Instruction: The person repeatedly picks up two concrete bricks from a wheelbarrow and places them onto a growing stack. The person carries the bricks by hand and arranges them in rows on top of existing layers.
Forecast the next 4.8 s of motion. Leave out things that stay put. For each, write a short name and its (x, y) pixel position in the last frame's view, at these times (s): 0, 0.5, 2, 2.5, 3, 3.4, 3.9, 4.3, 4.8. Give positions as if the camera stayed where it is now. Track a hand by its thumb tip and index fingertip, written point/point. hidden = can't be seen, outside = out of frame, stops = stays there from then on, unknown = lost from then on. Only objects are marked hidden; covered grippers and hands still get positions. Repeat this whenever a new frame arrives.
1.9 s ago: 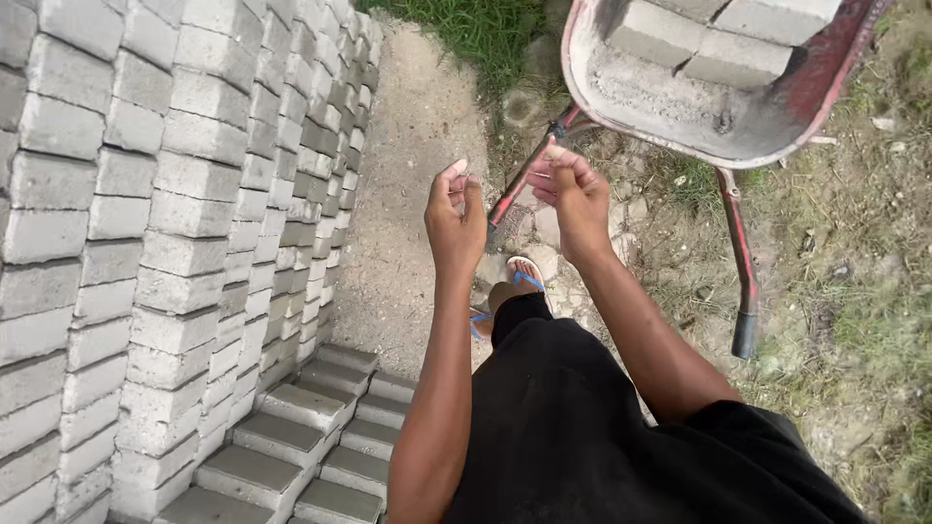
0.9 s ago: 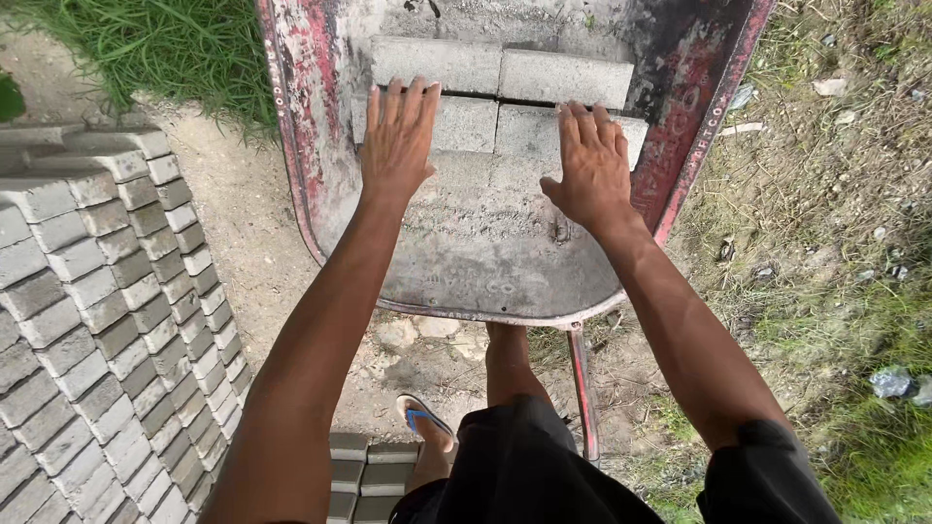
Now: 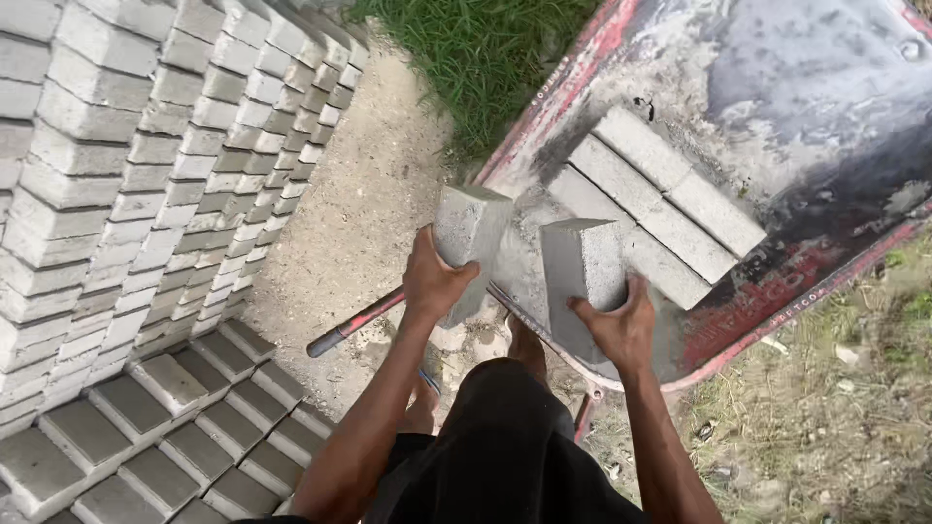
gray concrete brick: (469, 250) (74, 383) outside outside stops
gray concrete brick: (585, 284) (151, 330) outside outside stops
gray concrete brick: (590, 204) (590, 204) (590, 204) (590, 204) (590, 204) (590, 204) (590, 204) (616, 213) (600, 223)
gray concrete brick: (667, 271) (667, 271) (667, 271) (667, 271) (667, 271) (667, 271) (667, 271) (688, 278) (676, 292)
left hand: (476, 268)/(437, 229) (36, 427)/(15, 409) outside outside outside (289, 434)/(302, 413) (567, 354)/(576, 322) (605, 238)/(639, 211) (593, 238)/(629, 214)
right hand: (574, 301)/(620, 281) (72, 386)/(118, 335) outside outside (86, 326)/(89, 305) (368, 464)/(378, 448) (626, 402)/(654, 393) (673, 300)/(699, 276) (682, 303)/(692, 276)

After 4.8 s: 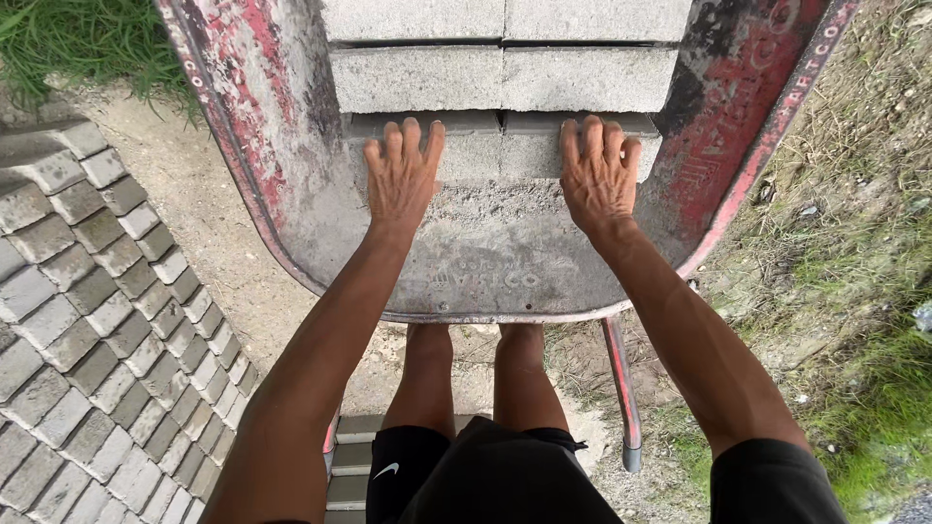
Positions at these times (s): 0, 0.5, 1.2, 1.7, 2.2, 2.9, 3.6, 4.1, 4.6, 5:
gray concrete brick: (425, 146) (420, 199) outside outside outside outside outside stops
gray concrete brick: (578, 146) (557, 190) outside outside outside outside outside stops
left hand: (429, 180)/(431, 127) (417, 248)/(371, 209) outside outside outside outside outside outside outside (425, 435)/(396, 398)
right hand: (588, 171)/(573, 130) (554, 247)/(603, 202) outside outside outside outside outside outside outside (527, 444)/(550, 417)

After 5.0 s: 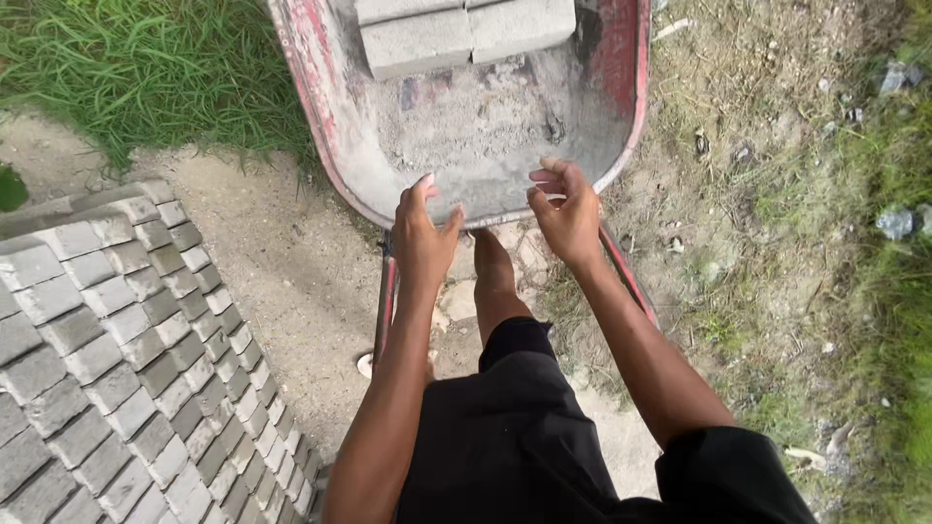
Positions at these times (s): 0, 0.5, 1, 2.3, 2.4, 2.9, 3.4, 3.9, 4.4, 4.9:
gray concrete brick: (417, 44) (413, 53) (418, 72) outside outside outside hidden hidden hidden hidden
gray concrete brick: (521, 26) (521, 18) (524, 25) outside outside outside hidden outside outside hidden
left hand: (458, 211)/(431, 176) (432, 77)/(412, 13) (423, 73)/(420, 45) outside outside outside unknown
right hand: (532, 194)/(541, 163) (524, 36)/(507, 6) (529, 38)/(513, 14) outside outside outside unknown

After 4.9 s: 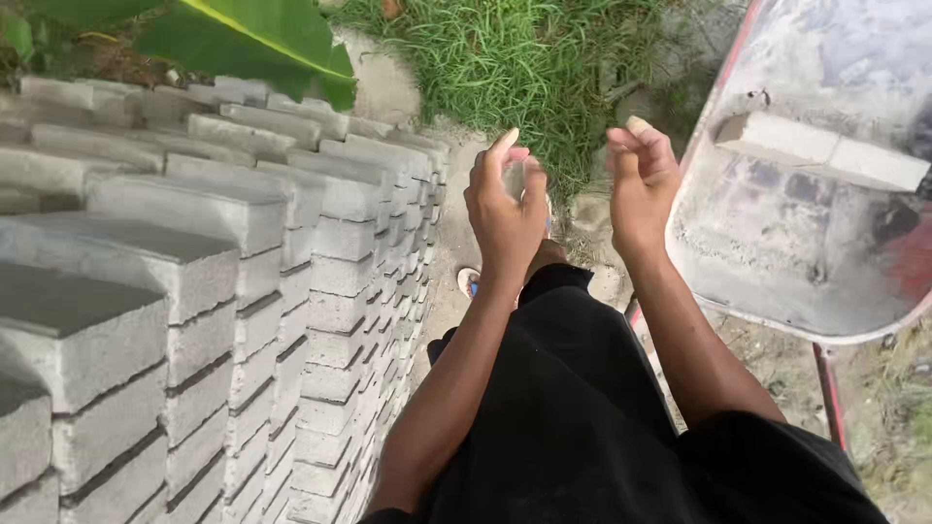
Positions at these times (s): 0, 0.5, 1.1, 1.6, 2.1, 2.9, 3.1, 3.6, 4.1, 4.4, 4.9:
gray concrete brick: (779, 141) (779, 141) (778, 138) (818, 122) (631, 50) outside outside outside outside outside outside
gray concrete brick: (878, 166) (878, 166) (864, 167) (862, 179) (727, 80) outside outside outside outside outside outside
left hand: (530, 162)/(514, 134) (777, 175)/(780, 129) (753, 167)/(781, 125) (792, 153)/(805, 107) (648, 103)/(572, 80) outside outside outside outside outside outside
right hand: (624, 151)/(628, 124) (808, 217)/(841, 199) (864, 182)/(858, 148) (875, 184)/(865, 165) (746, 114)/(771, 75) outside outside outside outside outside outside

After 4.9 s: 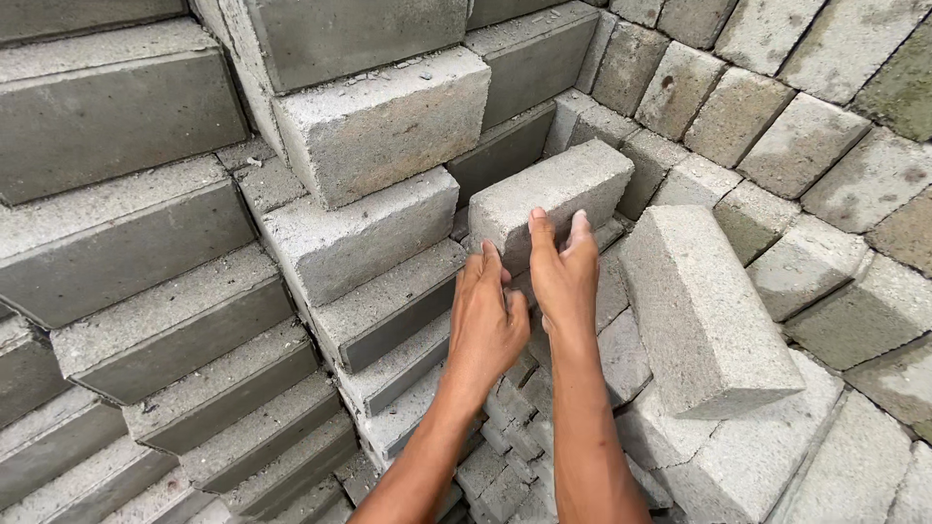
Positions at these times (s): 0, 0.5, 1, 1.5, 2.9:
gray concrete brick: (550, 201) (530, 172) (521, 182) stops
gray concrete brick: (706, 309) (706, 309) (707, 317) (592, 248) (562, 204)
left hand: (508, 296)/(489, 247) (500, 272)/(480, 218) (577, 289)/(588, 253) (507, 305)/(498, 272) (524, 280)/(504, 246)
right hand: (537, 209)/(582, 213) (517, 185)/(562, 186) (670, 380)/(805, 362) (608, 244)/(633, 263) (605, 229)/(594, 234)

